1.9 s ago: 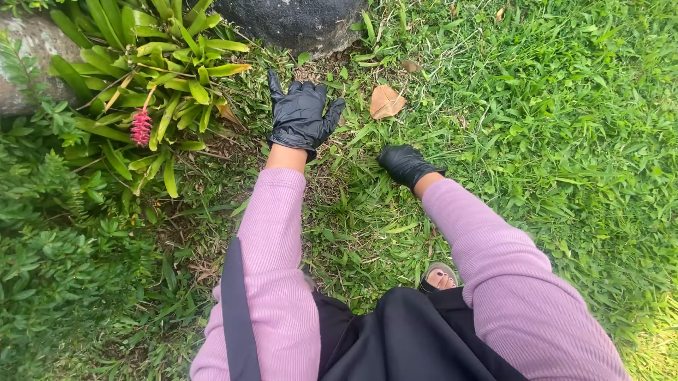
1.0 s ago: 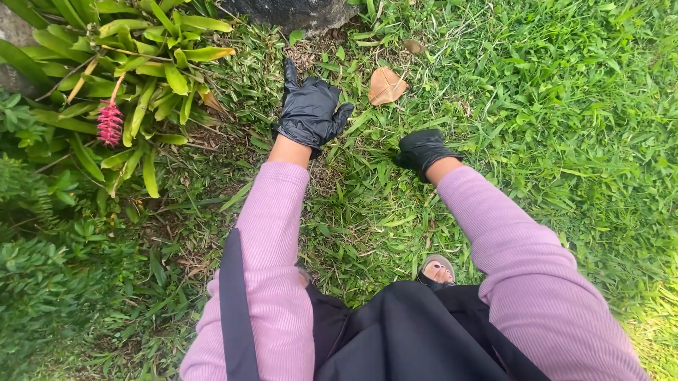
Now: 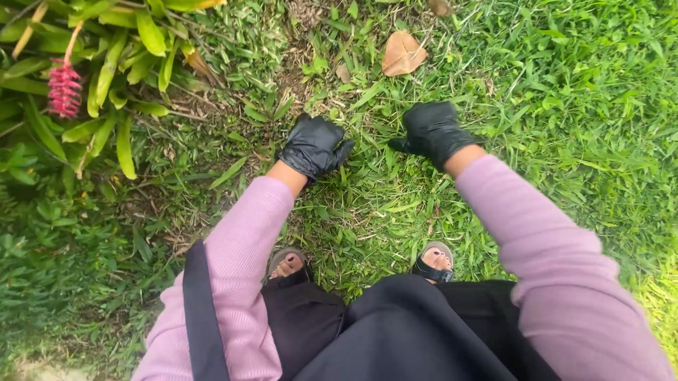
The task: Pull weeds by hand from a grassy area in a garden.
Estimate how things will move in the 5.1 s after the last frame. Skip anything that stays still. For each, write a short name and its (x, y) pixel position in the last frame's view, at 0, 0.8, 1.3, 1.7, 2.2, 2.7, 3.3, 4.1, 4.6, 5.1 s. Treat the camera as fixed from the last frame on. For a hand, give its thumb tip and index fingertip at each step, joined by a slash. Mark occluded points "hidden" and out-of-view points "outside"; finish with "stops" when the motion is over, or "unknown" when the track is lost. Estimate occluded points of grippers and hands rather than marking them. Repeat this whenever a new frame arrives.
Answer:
left hand: (352, 144)/(334, 141) (356, 149)/(339, 144) (352, 148)/(339, 143) (348, 150)/(337, 145) (348, 151)/(334, 145) (350, 157)/(339, 155) (358, 189)/(342, 183) (343, 170)/(340, 163) (337, 161)/(332, 153) (327, 154)/(324, 146)
right hand: (388, 145)/(410, 125) (444, 94)/(453, 124) (405, 138)/(413, 138) (388, 112)/(384, 109) (401, 134)/(408, 143) (463, 123)/(461, 123) (479, 172)/(487, 175) (392, 158)/(396, 155) (423, 171)/(421, 169) (359, 183)/(368, 176)

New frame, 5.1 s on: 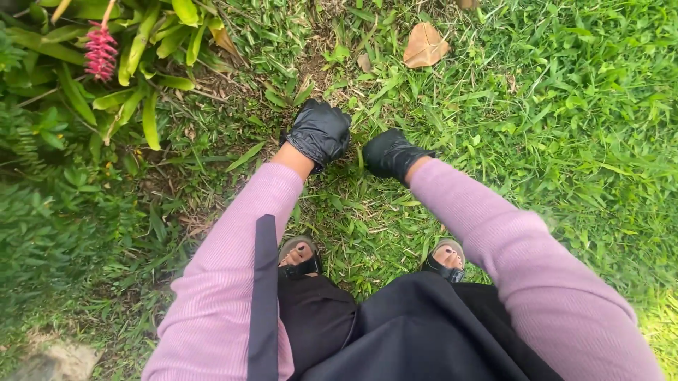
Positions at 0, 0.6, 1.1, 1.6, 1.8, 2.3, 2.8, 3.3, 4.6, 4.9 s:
left hand: (340, 137)/(338, 129) (344, 123)/(340, 116) (493, 240)/(466, 237) (293, 32)/(328, 57) outside outside (234, 241)/(224, 225) (221, 257)/(219, 257) (294, 172)/(291, 169) (321, 194)/(321, 194)
right hand: (370, 168)/(379, 163) (377, 146)/(379, 107) outside outside (302, 264)/(289, 229) (318, 328)/(307, 312) (328, 195)/(325, 169) (333, 185)/(340, 184) (310, 161)/(325, 156) (283, 177)/(304, 168)

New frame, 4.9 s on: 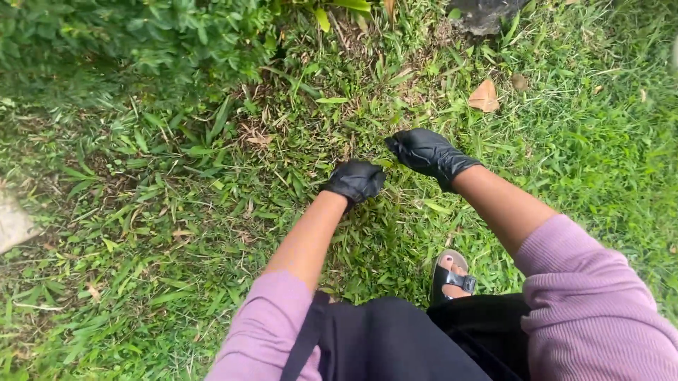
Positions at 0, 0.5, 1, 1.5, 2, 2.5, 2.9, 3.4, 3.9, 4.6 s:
long-leaved weed sprig: hidden hidden hidden hidden hidden (293, 224) (293, 250) (300, 245) (296, 215) (307, 208)
left hand: (383, 182)/(379, 183) (361, 176)/(365, 181) (364, 189)/(362, 191) (310, 198)/(314, 187) (322, 221)/(327, 198) (328, 232)/(312, 201) (331, 243)/(310, 209) (334, 252)/(312, 212) (317, 218)/(314, 211) (330, 222)/(324, 219)
right hand: (387, 143)/(398, 149) (387, 171)/(394, 169) (383, 171)/(391, 163) (377, 147)/(385, 106) (339, 218)/(345, 216) (294, 202)/(293, 208) (314, 249)/(315, 244) (314, 246)/(316, 241) (312, 188)/(307, 189) (318, 190)/(326, 190)

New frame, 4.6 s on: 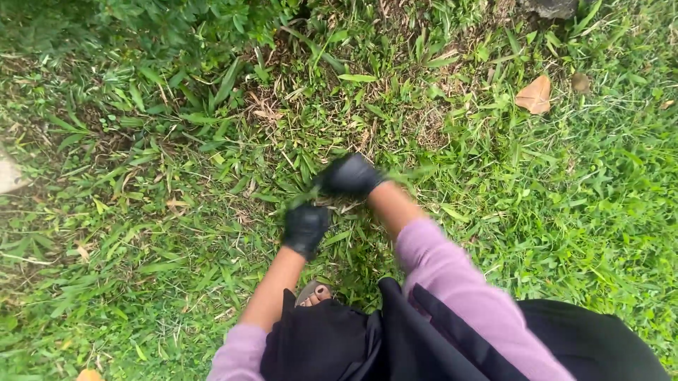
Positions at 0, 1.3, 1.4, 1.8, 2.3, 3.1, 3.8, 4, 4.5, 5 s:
small green weed tuft: hidden (420, 148) (421, 147) (434, 167) (515, 94) hidden hidden hidden hidden hidden
left hand: (329, 210)/(324, 206) (386, 180)/(385, 175) (383, 180)/(382, 174) (380, 177)/(381, 170) (385, 178)/(385, 171) (385, 186)/(386, 175) (339, 161)/(337, 152) (323, 164)/(317, 155) (333, 176)/(329, 166) (343, 168)/(339, 155)
right hand: (322, 177)/(330, 177) (424, 156)/(424, 153) (428, 159)/(427, 158) (440, 177)/(440, 173) (520, 108)/(526, 93) (405, 145)/(411, 148) (432, 146)/(450, 105) (385, 181)/(408, 167) (375, 172)/(382, 173) (442, 121)/(462, 86)

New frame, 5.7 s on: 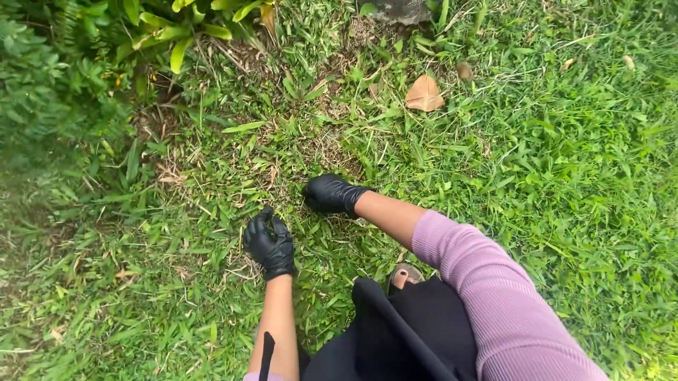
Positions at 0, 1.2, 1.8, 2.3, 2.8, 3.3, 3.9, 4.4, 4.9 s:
broad green grass blade: (244, 127) (250, 131) (275, 93) hidden hidden hidden hidden hidden hidden
left hand: (277, 219)/(270, 209) (291, 246)/(264, 230) (291, 246)/(256, 242) (285, 244)/(249, 238) (247, 259)/(223, 259) (221, 263)/(199, 262) (164, 261)/(149, 250) (205, 247)/(183, 241) (227, 256)/(208, 257)
right hand: (308, 203)/(303, 198) (251, 147)/(239, 127) (266, 111)/(260, 106) (287, 136)/(273, 111) (228, 223)/(233, 217) (279, 209)/(285, 207) (263, 230)/(251, 218) (307, 215)/(318, 212) (298, 267)/(299, 252)

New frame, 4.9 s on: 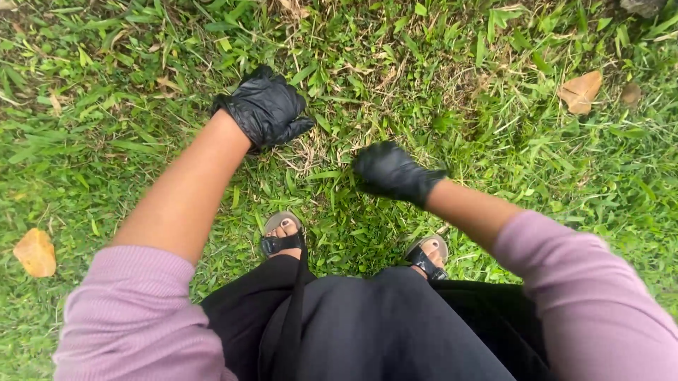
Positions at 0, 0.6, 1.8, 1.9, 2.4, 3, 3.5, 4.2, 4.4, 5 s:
grass clump with dry roots: hidden hidden hidden hidden hidden (393, 154) (431, 141) hidden hidden hidden
left hand: (311, 125)/(287, 113) (314, 136)/(294, 123) (442, 156)/(444, 142) (432, 156)/(433, 154) (402, 143)/(403, 129) (401, 122)/(401, 113) (363, 136)/(366, 123) (391, 182)/(378, 170) (393, 182)/(385, 169) (408, 154)/(410, 138)
right hand: (357, 183)/(364, 171) (390, 150)/(396, 146) (414, 145)/(412, 139) (418, 144)/(417, 139) (594, 102)/(626, 73) (401, 176)/(398, 155) (481, 117)/(472, 118) (467, 140)/(480, 104) (450, 140)/(455, 120) (578, 128)/(578, 124)

